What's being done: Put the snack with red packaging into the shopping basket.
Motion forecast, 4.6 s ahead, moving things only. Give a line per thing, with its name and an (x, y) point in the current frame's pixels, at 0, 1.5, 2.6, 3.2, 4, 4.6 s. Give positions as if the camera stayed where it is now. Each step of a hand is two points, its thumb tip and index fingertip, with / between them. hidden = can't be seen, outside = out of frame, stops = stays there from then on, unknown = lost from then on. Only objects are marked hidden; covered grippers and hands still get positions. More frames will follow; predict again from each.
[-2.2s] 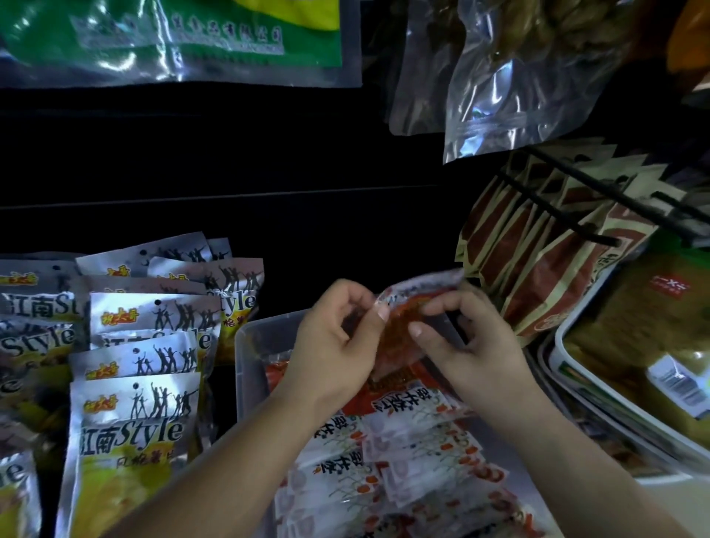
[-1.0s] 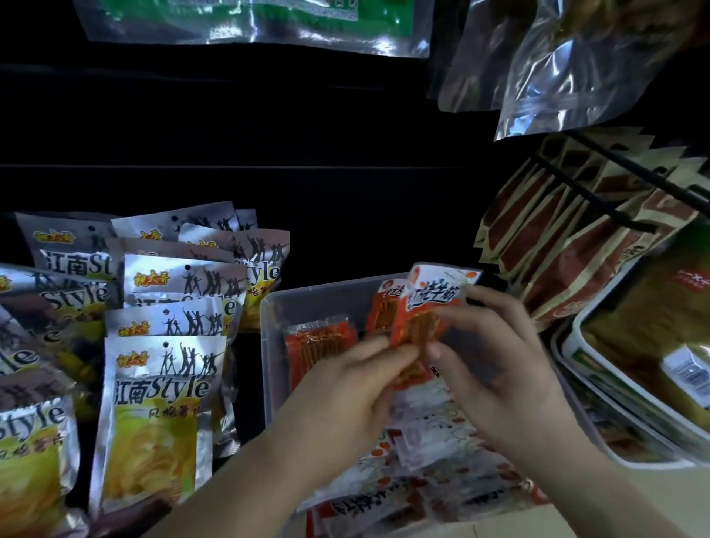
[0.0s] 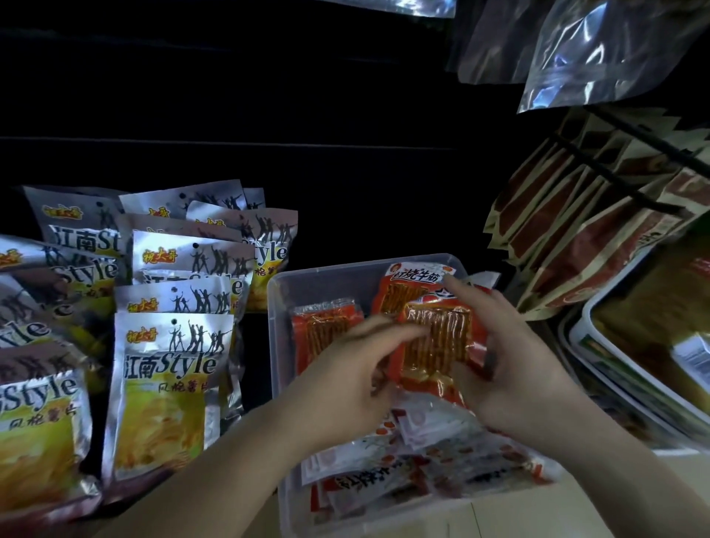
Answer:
red snack packet: (440, 338) (417, 319) hidden hidden hidden hidden
red snack packet: (408, 291) (408, 291) (446, 324) (439, 297) (452, 323) (421, 299)
left hand: (395, 379)/(429, 325) (403, 291)/(396, 278) (409, 376)/(420, 292) (422, 364)/(441, 335) (412, 373)/(433, 307) (393, 309)/(406, 291)
right hand: (451, 361)/(445, 277) (448, 298)/(440, 275) (447, 314)/(456, 261) (433, 335)/(431, 277) (475, 310)/(471, 274) (426, 301)/(441, 222)

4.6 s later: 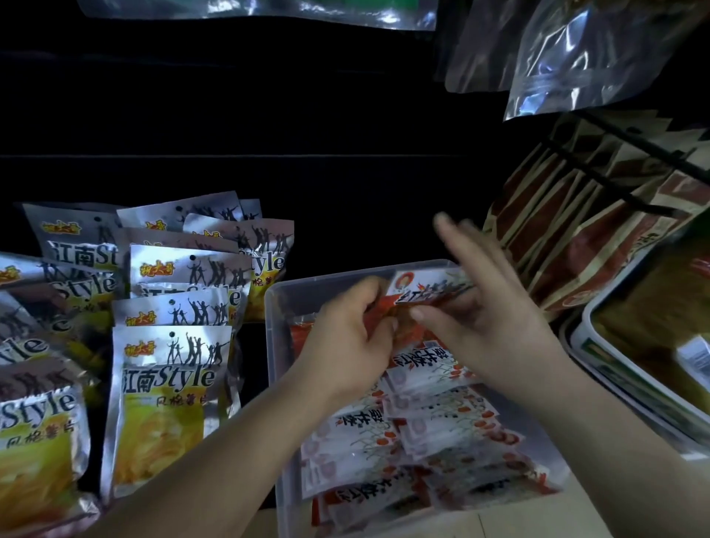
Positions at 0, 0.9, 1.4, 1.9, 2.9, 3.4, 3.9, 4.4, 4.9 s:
red snack packet: (413, 308) (408, 334) hidden hidden hidden hidden hidden hidden hidden
bunch of red snack packets: (333, 383) (335, 374) (327, 352) (331, 335) (331, 318) (323, 276) stops
bunch of red snack packets: (427, 366) (418, 371) (411, 348) (408, 321) (410, 312) (407, 265) stops
bunch of red snack packets: (349, 444) (349, 444) (349, 444) (349, 444) (349, 444) (347, 433) (346, 415) (336, 370) (326, 354)
bunch of red snack packets: (449, 422) (449, 422) (449, 422) (449, 422) (449, 422) (417, 420) (415, 413) (414, 367) (413, 358)
left hand: (390, 317)/(403, 299) (342, 422)/(358, 358) (319, 351)/(334, 361) (311, 311)/(329, 267) (331, 374)/(355, 344) (366, 501)/(374, 403) (332, 422)/(353, 405) (317, 345)/(351, 302) (328, 396)/(350, 375)
right hand: (422, 308)/(434, 229) (428, 397)/(400, 341) (418, 334)/(384, 320) (434, 307)/(416, 271) (406, 367)/(389, 332) (424, 474)/(396, 388) (419, 438)/(396, 401) (434, 348)/(408, 299) (421, 380)/(396, 350)

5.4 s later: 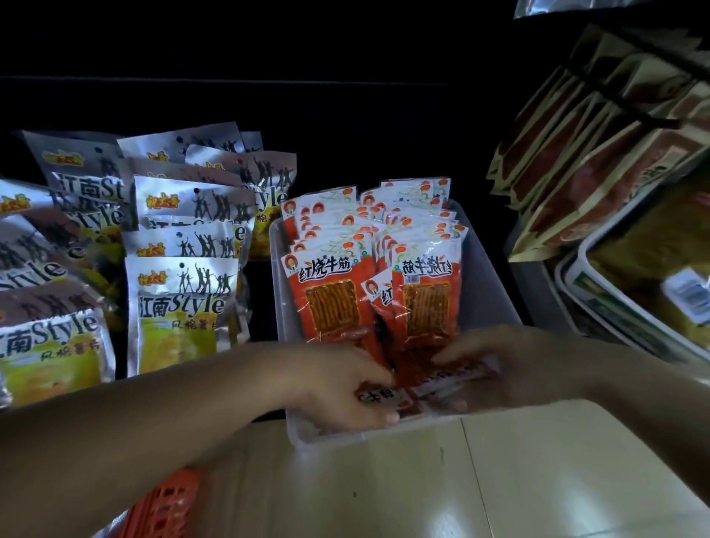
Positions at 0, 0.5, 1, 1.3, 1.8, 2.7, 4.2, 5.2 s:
bunch of red snack packets: (372, 388) (380, 405) (366, 358) (346, 318) (330, 290) (326, 252) stops
bunch of red snack packets: (449, 375) (445, 387) (439, 328) (431, 321) (431, 312) (431, 327) (431, 327) (408, 318)
red snack packet: hidden hidden (367, 394) (367, 394) (367, 394) (351, 392) (336, 322) (342, 322)
left hand: (400, 421)/(394, 378) (397, 433)/(401, 401) (359, 348)/(342, 363) (324, 290)/(319, 295) (348, 354)/(354, 327) (345, 424)/(335, 410) (308, 298)/(313, 285) (328, 329)/(344, 292)
right hand: (449, 412)/(428, 373) (467, 398)/(442, 374) (437, 284)/(429, 277) (408, 323)/(421, 307) (393, 357)/(380, 342) (402, 416)/(359, 382) (375, 344)/(360, 293) (423, 363)/(404, 315)

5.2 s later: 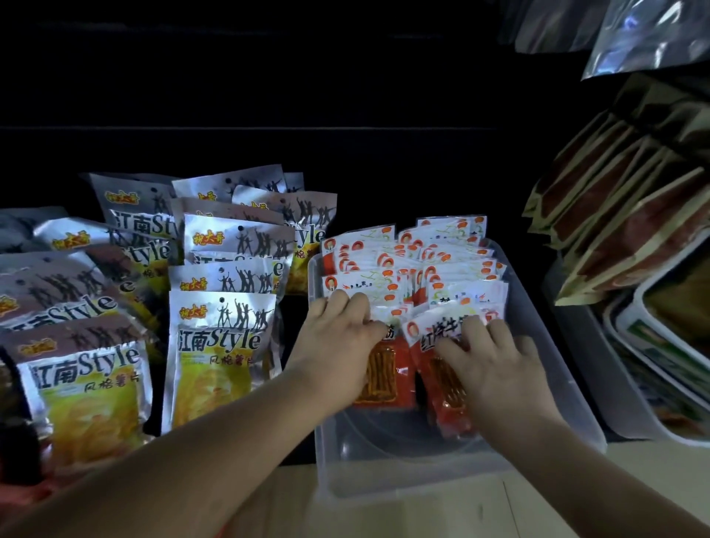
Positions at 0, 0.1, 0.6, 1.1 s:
bunch of red snack packets: (453, 361) (452, 363) (473, 373) (480, 381)
red snack packet: (379, 361) (379, 358) (380, 366) (378, 375)
left hand: (364, 366)/(381, 328) (364, 359)/(383, 321) (365, 365)/(375, 334) (379, 355)/(374, 338)
right hand: (464, 407)/(443, 354) (437, 414)/(429, 357) (454, 396)/(467, 349) (450, 377)/(460, 385)

